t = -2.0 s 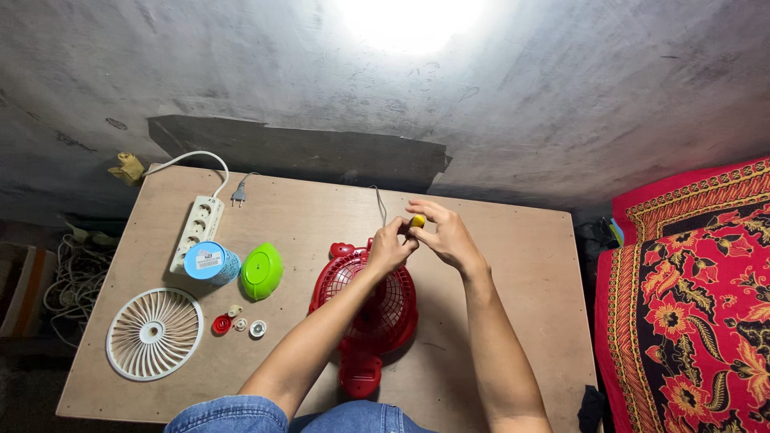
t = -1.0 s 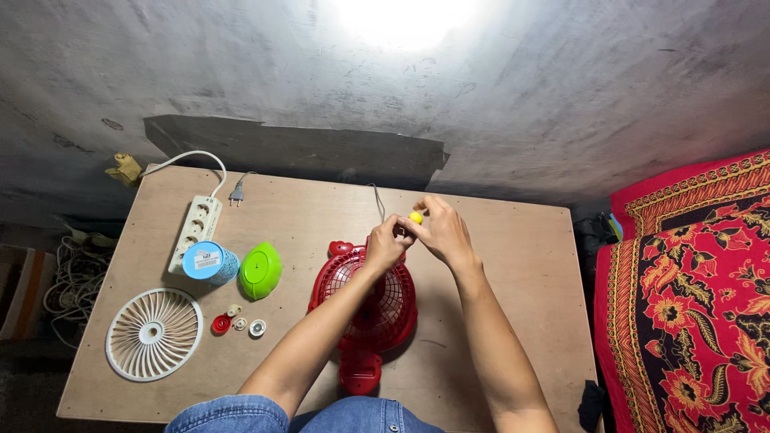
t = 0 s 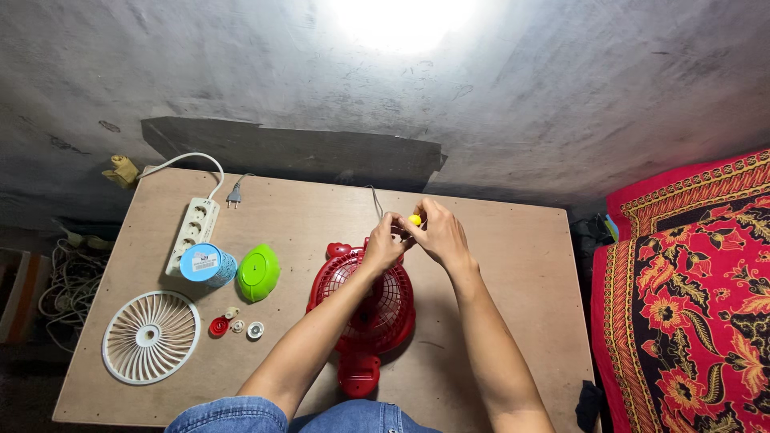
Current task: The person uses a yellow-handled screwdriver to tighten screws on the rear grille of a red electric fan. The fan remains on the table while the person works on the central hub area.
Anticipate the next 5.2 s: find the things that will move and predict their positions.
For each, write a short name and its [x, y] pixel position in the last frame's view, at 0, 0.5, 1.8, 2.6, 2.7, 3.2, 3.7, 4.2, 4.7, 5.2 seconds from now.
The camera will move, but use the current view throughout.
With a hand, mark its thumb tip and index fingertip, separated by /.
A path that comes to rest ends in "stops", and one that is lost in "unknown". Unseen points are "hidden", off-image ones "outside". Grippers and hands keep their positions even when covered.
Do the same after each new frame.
right hand: [402, 221]/[421, 215] [400, 219]/[417, 213] [402, 220]/[423, 212] [402, 226]/[400, 205] [402, 225]/[404, 211] [407, 226]/[401, 214] [401, 225]/[399, 206] [401, 224]/[409, 202] [399, 217]/[419, 207] [400, 219]/[418, 209]

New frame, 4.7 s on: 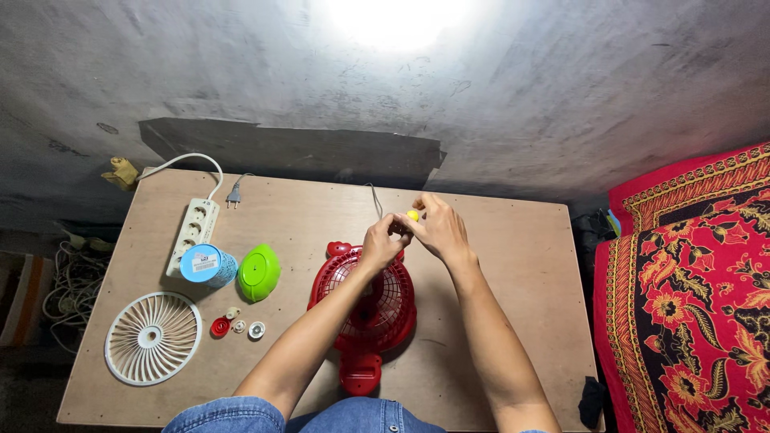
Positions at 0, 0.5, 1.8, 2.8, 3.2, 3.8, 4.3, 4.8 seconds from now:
right hand: [398, 216]/[418, 206] [400, 219]/[417, 209] [405, 225]/[401, 212] [403, 227]/[400, 207] [398, 220]/[413, 208] [403, 226]/[403, 202] [398, 220]/[408, 203] [398, 222]/[413, 207]

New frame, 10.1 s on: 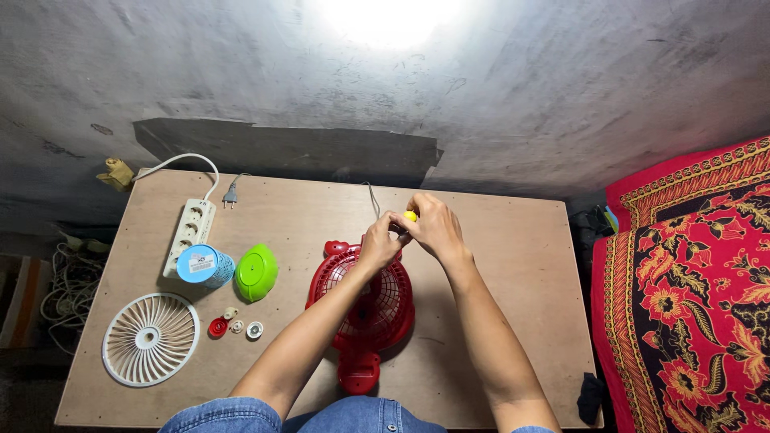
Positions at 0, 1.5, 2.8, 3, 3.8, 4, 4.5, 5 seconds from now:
right hand: [395, 216]/[414, 209] [400, 213]/[419, 207] [403, 220]/[398, 203] [398, 218]/[414, 213] [400, 221]/[398, 208] [399, 220]/[415, 213] stops

